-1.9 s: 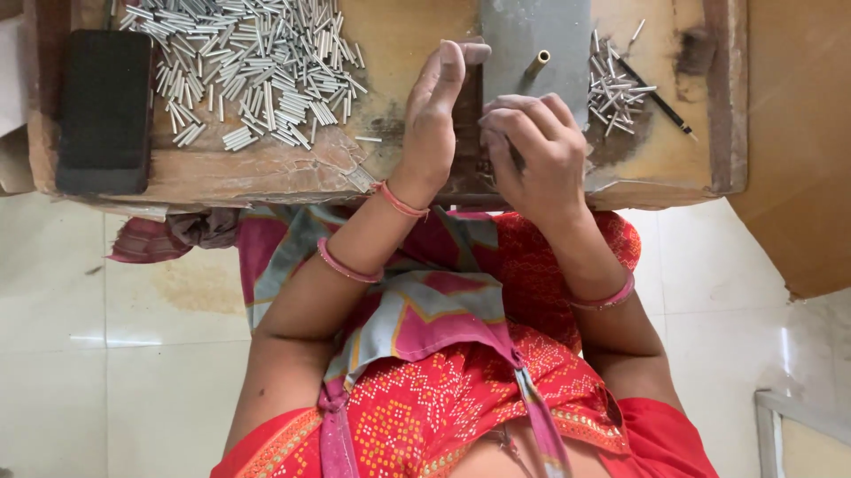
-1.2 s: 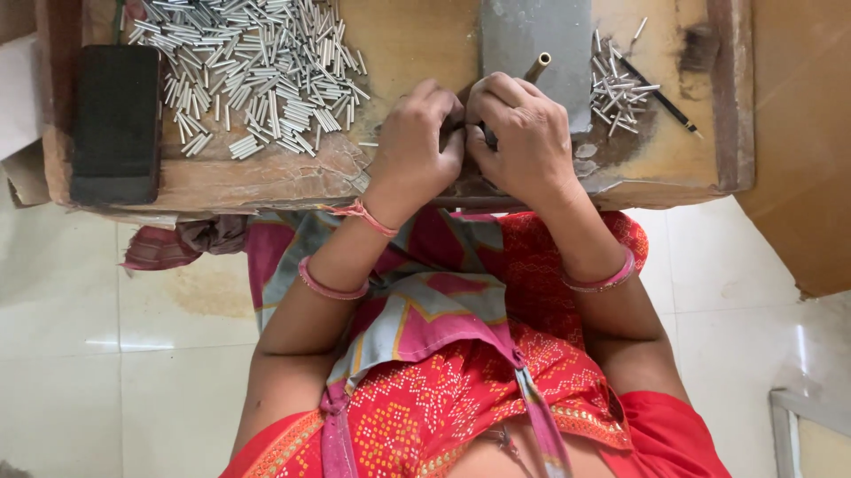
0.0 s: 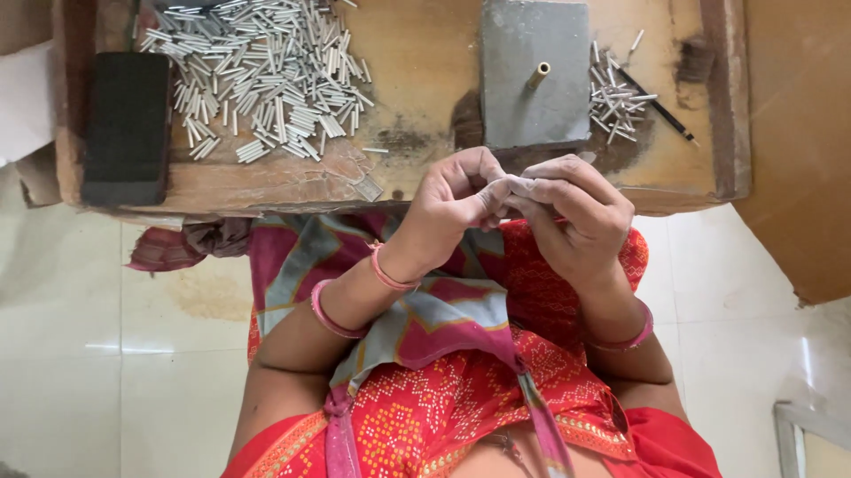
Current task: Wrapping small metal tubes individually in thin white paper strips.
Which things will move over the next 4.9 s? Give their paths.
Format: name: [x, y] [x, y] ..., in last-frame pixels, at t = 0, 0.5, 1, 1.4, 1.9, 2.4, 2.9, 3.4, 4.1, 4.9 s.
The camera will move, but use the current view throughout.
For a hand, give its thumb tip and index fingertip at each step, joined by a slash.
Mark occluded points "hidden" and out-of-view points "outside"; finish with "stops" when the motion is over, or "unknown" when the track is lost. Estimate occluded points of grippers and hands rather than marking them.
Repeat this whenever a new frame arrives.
small silver metal tube: [376, 150] hidden hidden hidden hidden [539, 228] [547, 230] [544, 229] [545, 230] [548, 223]
thin white paper strip: [516, 183] [537, 186] [539, 200] [552, 201] [543, 216] [549, 227] [552, 230] [545, 231] [545, 232] [550, 220]
left hand: [504, 183]/[495, 192] [379, 147]/[386, 138] [511, 200]/[528, 192] [535, 214]/[541, 199] [524, 242]/[539, 218] [524, 252]/[544, 244] [536, 233]/[528, 226] [530, 230]/[518, 225] [528, 233]/[511, 225] [531, 223]/[526, 222]
right hand: [516, 193]/[525, 184] [538, 191]/[544, 186] [545, 202]/[542, 200] [562, 207]/[554, 206] [558, 224]/[550, 218] [554, 250]/[554, 239] [569, 233]/[566, 228] [557, 233]/[557, 230] [547, 234]/[552, 229] [554, 227]/[558, 217]

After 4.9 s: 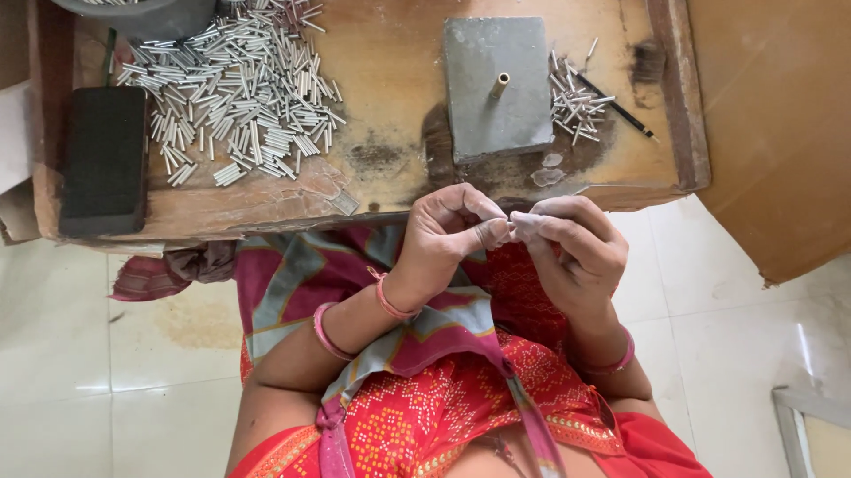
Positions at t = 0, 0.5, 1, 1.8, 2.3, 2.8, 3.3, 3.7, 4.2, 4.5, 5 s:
small silver metal tube: [512, 222] [516, 224] [524, 235] [520, 244] [512, 236] [484, 219] [493, 228] [492, 229] [496, 221] [499, 222] [501, 227]
thin white paper strip: [517, 220] [521, 223] [527, 235] [522, 242] [515, 235] [486, 219] [494, 228] [493, 229] [498, 221] [500, 222] [502, 227]
left hand: [501, 225]/[496, 225] [509, 231]/[498, 229] [514, 233]/[504, 241] [514, 245]/[496, 250] [511, 240]/[493, 244] [483, 219]/[465, 221] [487, 228]/[472, 234] [491, 234]/[473, 236] [497, 226]/[482, 229] [500, 226]/[487, 231] [506, 231]/[490, 235]
right hand: [522, 227]/[523, 217] [521, 228]/[530, 216] [530, 231]/[538, 226] [525, 246]/[532, 237] [522, 236]/[526, 235] [487, 232]/[492, 212] [515, 238]/[507, 221] [510, 233]/[505, 227] [509, 231]/[505, 220] [513, 228]/[510, 223] [516, 229]/[510, 226]

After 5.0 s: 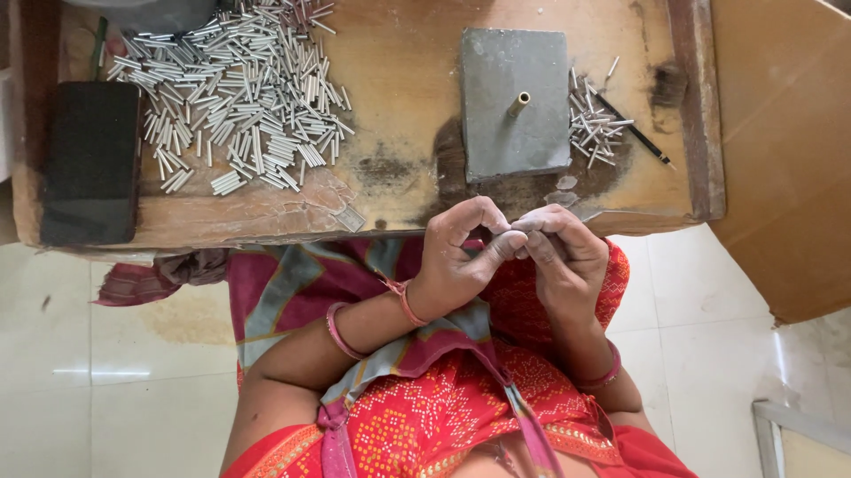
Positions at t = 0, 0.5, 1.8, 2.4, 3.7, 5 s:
small silver metal tube: [516, 231] [519, 240] [515, 199] [539, 132] hidden hidden
thin white paper strip: [517, 231] [520, 240] [516, 200] [539, 132] hidden hidden
thin white paper strip: hidden hidden hidden hidden [487, 158] [452, 165]
left hand: [522, 236]/[505, 239] [529, 251]/[505, 241] [519, 213]/[503, 219] [475, 133]/[469, 117] [471, 189]/[483, 145] [412, 166]/[405, 166]
right hand: [531, 233]/[525, 231] [532, 240]/[527, 237] [526, 205]/[524, 194] [547, 142]/[546, 127] [504, 168]/[503, 162] [457, 170]/[455, 148]

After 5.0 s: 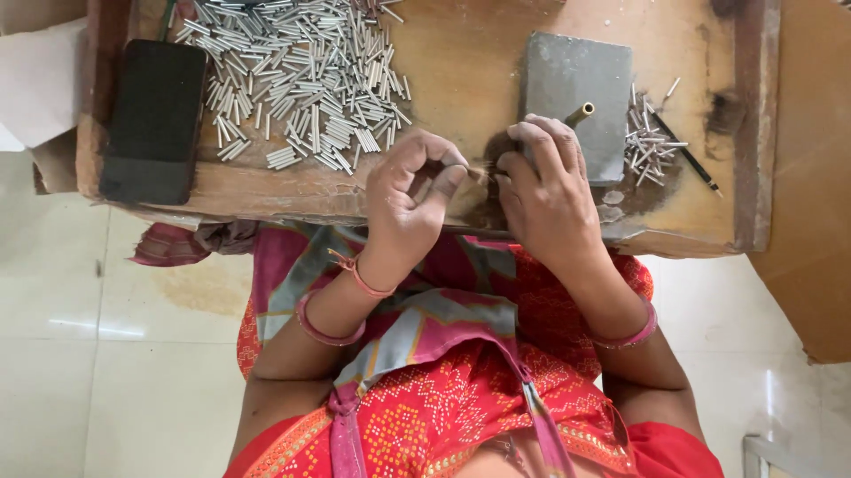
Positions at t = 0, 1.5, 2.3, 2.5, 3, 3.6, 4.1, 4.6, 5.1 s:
small silver metal tube: [473, 173] [551, 199] [556, 229] [558, 238] [554, 247] [549, 252] [552, 258] [552, 249] [555, 247]
thin white paper strip: [497, 173] [556, 195] [560, 243] [575, 243] [565, 247] [561, 255] [563, 258] [562, 250] [564, 249]
left hand: [460, 169]/[454, 168] [538, 205]/[544, 197] [545, 268]/[555, 253] [542, 250]/[557, 244] [543, 250]/[535, 242] [539, 257]/[533, 252] [548, 266]/[539, 258] [550, 257]/[537, 258] [553, 250]/[535, 260]
right hand: [501, 178]/[504, 156] [567, 202]/[560, 200] [559, 268]/[559, 251] [576, 257]/[576, 250] [574, 255]/[572, 246] [558, 259]/[563, 251] [562, 268]/[565, 258] [561, 259]/[563, 252] [561, 261]/[562, 252]

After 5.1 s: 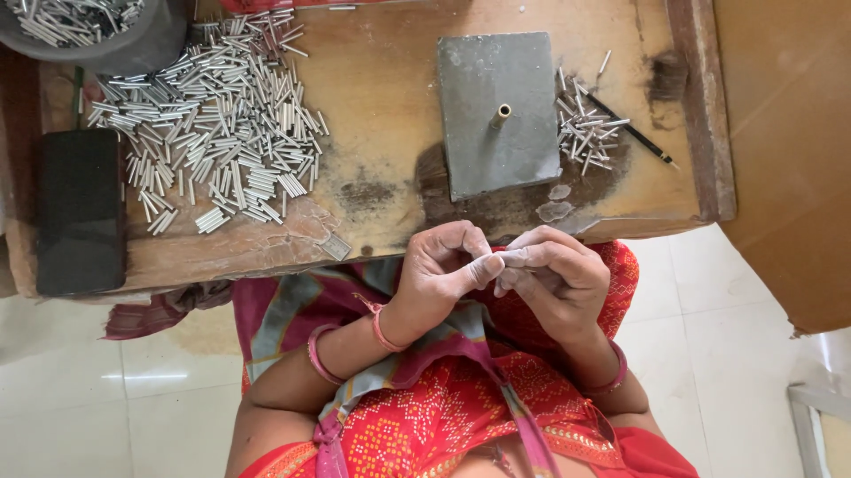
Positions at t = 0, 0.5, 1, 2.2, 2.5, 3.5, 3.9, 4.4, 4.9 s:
small silver metal tube: [500, 256] [499, 257] [495, 257] [493, 259] [500, 259] [504, 261] [506, 261] [512, 262] [515, 264]
left hand: [497, 261]/[482, 272] [496, 261]/[483, 272] [497, 265]/[484, 273] [498, 267]/[485, 270] [493, 257]/[486, 262] [501, 261]/[490, 264] [504, 262]/[494, 266] [515, 271]/[497, 267] [520, 274]/[501, 268]
right hand: [509, 268]/[507, 260] [503, 270]/[504, 264] [502, 272]/[504, 264] [498, 272]/[503, 262] [510, 262]/[513, 254] [512, 264]/[512, 256] [517, 264]/[516, 254] [521, 258]/[520, 250] [523, 264]/[523, 252]

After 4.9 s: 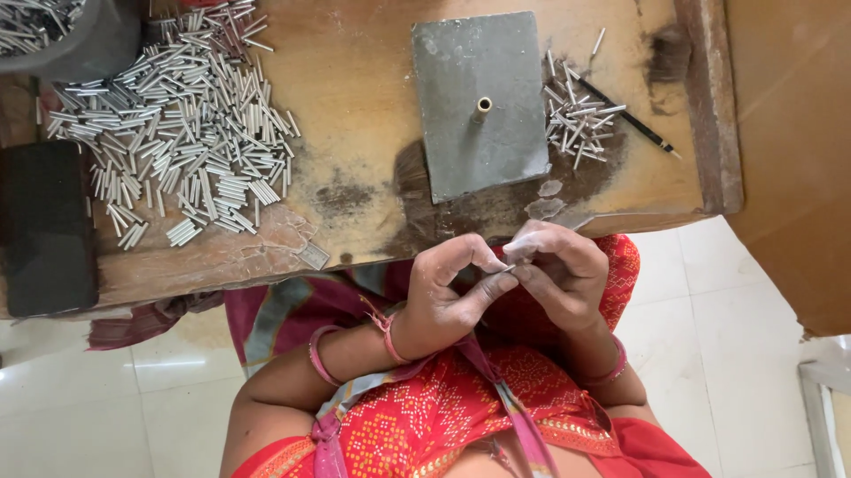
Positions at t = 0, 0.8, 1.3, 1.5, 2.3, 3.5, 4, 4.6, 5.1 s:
small silver metal tube: [508, 268] [511, 279] [510, 288] [511, 293] [507, 311] [490, 292] [511, 154] [503, 145] hidden
thin white paper strip: [509, 268] [512, 279] [511, 288] [513, 293] [509, 311] [491, 292] [511, 154] [503, 145] hidden
left hand: [513, 278]/[492, 273] [504, 282]/[490, 281] [506, 293]/[485, 286] [504, 301]/[484, 293] [503, 321]/[484, 314] [493, 297]/[469, 302] [459, 231]/[443, 191] [414, 88]/[404, 64] [378, 119]/[377, 109]
right hand: [516, 267]/[516, 255] [522, 277]/[524, 273] [522, 280]/[526, 280] [520, 286]/[523, 282] [518, 309]/[525, 307] [496, 298]/[502, 299] [532, 154]/[539, 162] [513, 152]/[510, 146] [418, 164]/[411, 149]

